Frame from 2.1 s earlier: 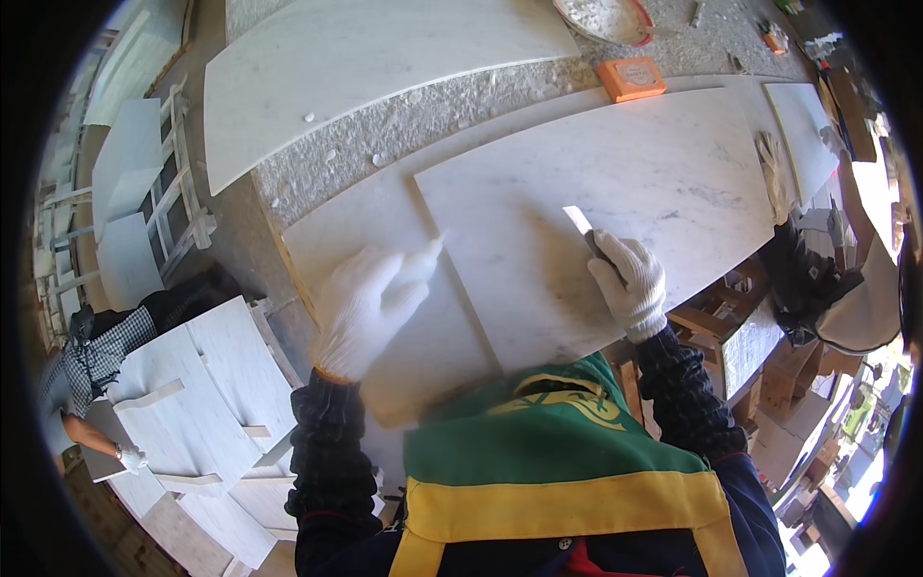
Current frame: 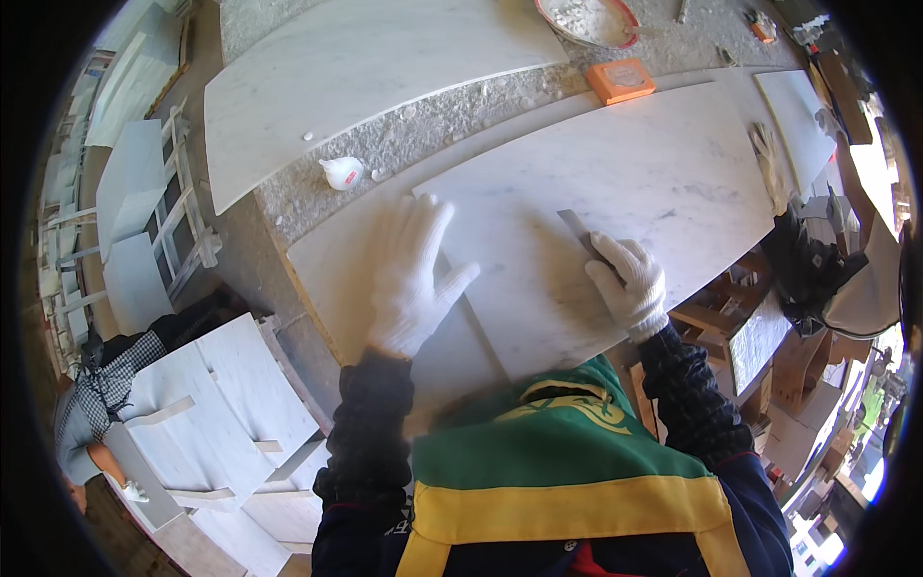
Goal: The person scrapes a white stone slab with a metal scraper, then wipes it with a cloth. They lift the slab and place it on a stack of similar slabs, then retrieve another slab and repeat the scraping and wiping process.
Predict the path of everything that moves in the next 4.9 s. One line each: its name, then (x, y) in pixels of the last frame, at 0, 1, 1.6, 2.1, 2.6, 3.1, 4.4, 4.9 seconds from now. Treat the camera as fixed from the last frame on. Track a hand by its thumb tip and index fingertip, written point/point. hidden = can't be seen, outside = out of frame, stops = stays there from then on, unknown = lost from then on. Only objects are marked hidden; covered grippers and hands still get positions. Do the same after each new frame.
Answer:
metal scraper blade: (580, 229) (580, 229) (580, 229) (615, 223) (470, 304) (497, 246) (474, 243) (462, 243)
left hand: (470, 263)/(445, 201) (499, 276)/(447, 212) (471, 239)/(458, 202) (418, 260)/(377, 230) (482, 320)/(480, 308) (497, 322)/(458, 277) stops
right hand: (594, 266)/(597, 237) (593, 266)/(597, 236) (597, 264)/(600, 234) (612, 256)/(616, 230) (508, 330)/(484, 303) (518, 267)/(502, 235) (485, 273)/(470, 242) (485, 269)/(470, 247)

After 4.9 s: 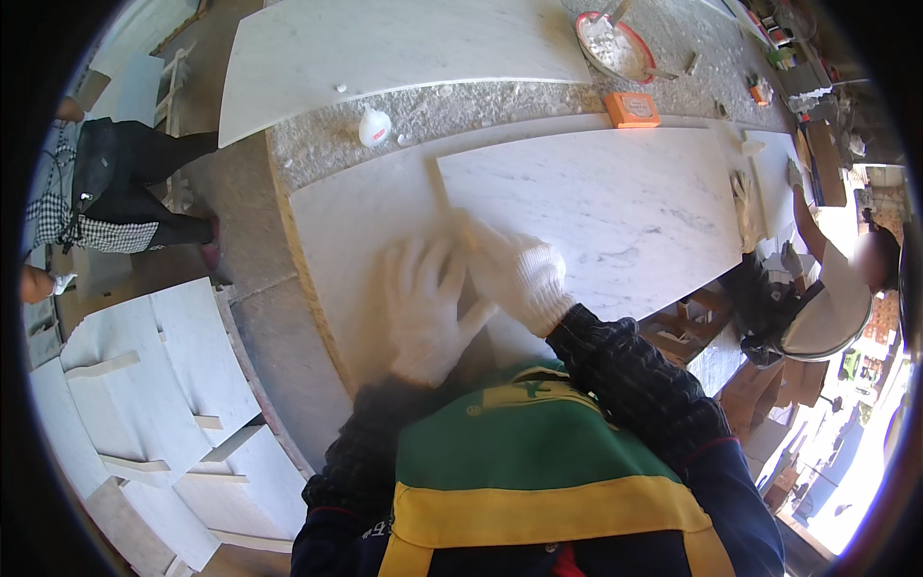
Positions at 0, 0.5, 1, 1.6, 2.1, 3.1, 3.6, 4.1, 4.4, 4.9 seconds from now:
metal scraper blade: (467, 224) (497, 230) (511, 223) (614, 129) (643, 82) (617, 94) (501, 207) (496, 204) (481, 201) (483, 211)
left hand: (485, 302)/(461, 256) (480, 309)/(476, 284) (497, 324)/(499, 292) (507, 265)/(511, 216) (393, 243)/(371, 209) (377, 193)/(331, 157) (389, 128)/(372, 126) stops
right hand: (485, 252)/(473, 229) (511, 256)/(501, 219) (525, 254)/(523, 216) (623, 156)/(622, 133) (658, 96)/(651, 87) (638, 111)/(627, 101) (532, 212)/(520, 205) (524, 211)/(513, 204) (511, 209)/(501, 206) (503, 230)/(497, 207)

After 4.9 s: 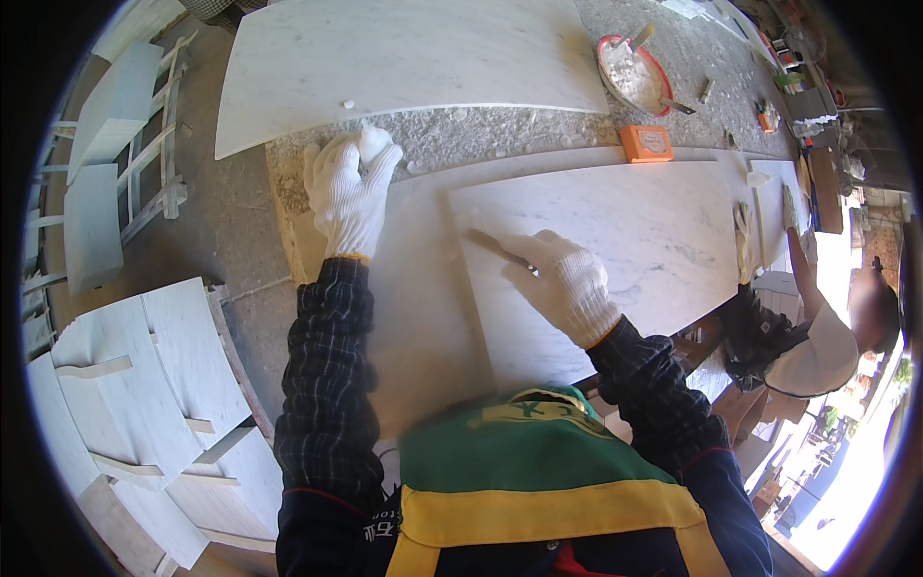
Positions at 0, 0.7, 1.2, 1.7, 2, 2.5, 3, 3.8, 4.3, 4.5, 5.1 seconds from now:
metal scraper blade: (492, 245) (478, 223) (491, 222) (490, 227) (490, 224) (491, 235) (477, 225) (583, 263) stops
small white glue bottle: (374, 143) (374, 142) (373, 143) (375, 142) (375, 143) (374, 142) (373, 144) (411, 249) (419, 242) stops
left hand: (397, 149)/(381, 146) (397, 151)/(377, 145) (395, 150)/(377, 143) (395, 148)/(381, 144) (396, 148)/(379, 145) (397, 149)/(378, 147) (398, 150)/(381, 147) (409, 269)/(404, 236) (414, 259)/(402, 241) (415, 253)/(400, 240) (413, 251)/(394, 241)
right hand: (511, 266)/(506, 242) (500, 251)/(492, 224) (511, 254)/(508, 226) (511, 257)/(506, 229) (511, 252)/(507, 225) (512, 266)/(505, 239) (499, 253)/(482, 216) (589, 293)/(595, 268) stops

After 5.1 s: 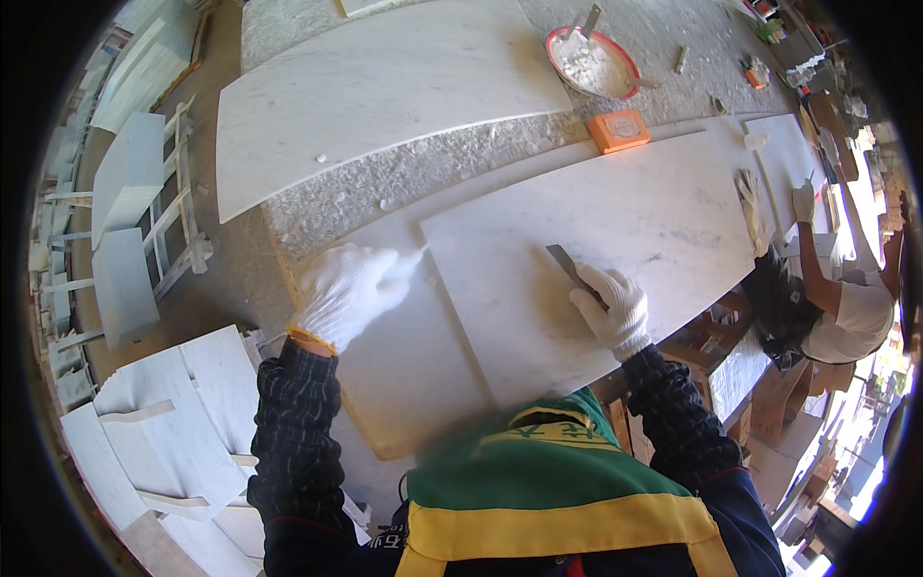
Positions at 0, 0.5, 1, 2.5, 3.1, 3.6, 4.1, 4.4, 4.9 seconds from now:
small white glue bottle: (399, 270) (399, 268) (398, 267) (409, 259) (406, 264) (405, 263) (373, 196) (412, 138) (423, 144)
left hand: (400, 282)/(382, 275) (399, 283)/(376, 277) (399, 279)/(378, 270) (408, 277)/(386, 268) (403, 280)/(387, 268) (402, 275)/(389, 263) (379, 214)/(372, 187) (415, 157)/(404, 140) (407, 184)/(386, 142)

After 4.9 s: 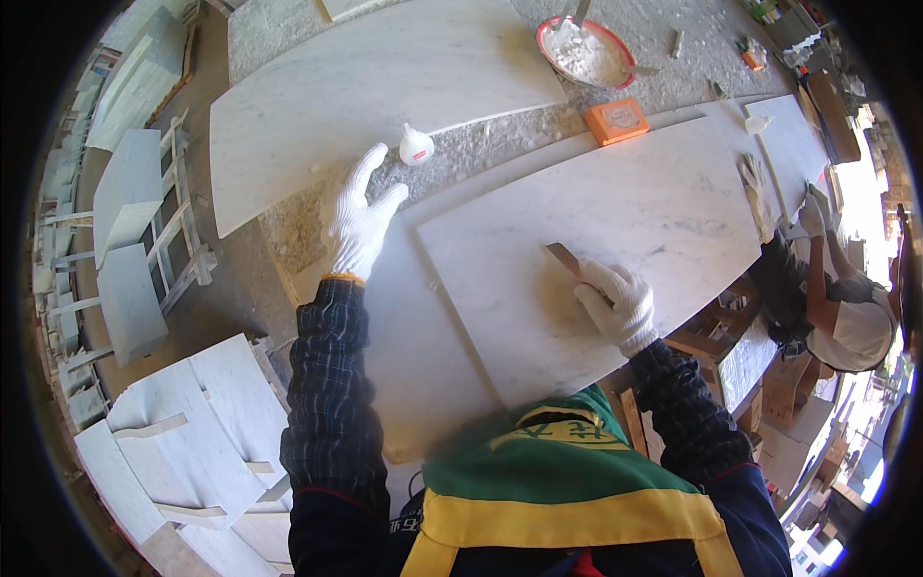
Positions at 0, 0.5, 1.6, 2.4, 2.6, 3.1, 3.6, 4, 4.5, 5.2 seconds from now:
metal scraper blade: (565, 258) (565, 259) (566, 258) (566, 257) (565, 257) (565, 257) (568, 256) (545, 265) (483, 284) (461, 241)
left hand: (403, 188)/(379, 147) (454, 262)/(422, 200) (437, 258)/(439, 226) (445, 241)/(430, 193) (420, 233)/(411, 198) (437, 287)/(414, 234) (449, 258)/(424, 213) (475, 327)/(470, 303) (478, 337)/(466, 312) (492, 349)/(469, 304)
right hand: (583, 288)/(586, 264) (584, 289)/(584, 265) (584, 288)/(585, 262) (583, 287)/(584, 262) (583, 288)/(584, 264) (583, 288)/(584, 263) (584, 287)/(585, 261) (570, 293)/(567, 265) (508, 304)/(496, 268) (478, 262)/(458, 225)

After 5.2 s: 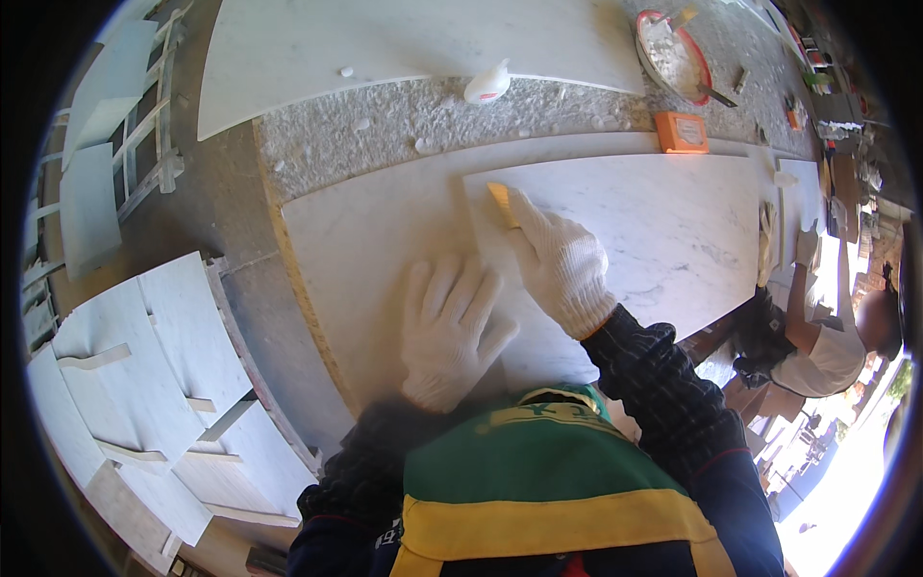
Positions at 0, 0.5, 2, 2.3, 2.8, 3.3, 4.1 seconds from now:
metal scraper blade: (503, 203) (486, 194) (492, 195) (495, 185) (500, 197) (496, 180) (542, 224)
left hand: (503, 327)/(495, 276) (503, 327)/(492, 278) (490, 328)/(493, 322) (495, 331)/(495, 330) (500, 334)/(502, 330) stops
right hand: (516, 232)/(505, 185) (494, 219)/(490, 190) (486, 230)/(493, 197) (483, 219)/(493, 194) (490, 221)/(500, 185) (485, 207)/(497, 182) (541, 260)/(553, 214)

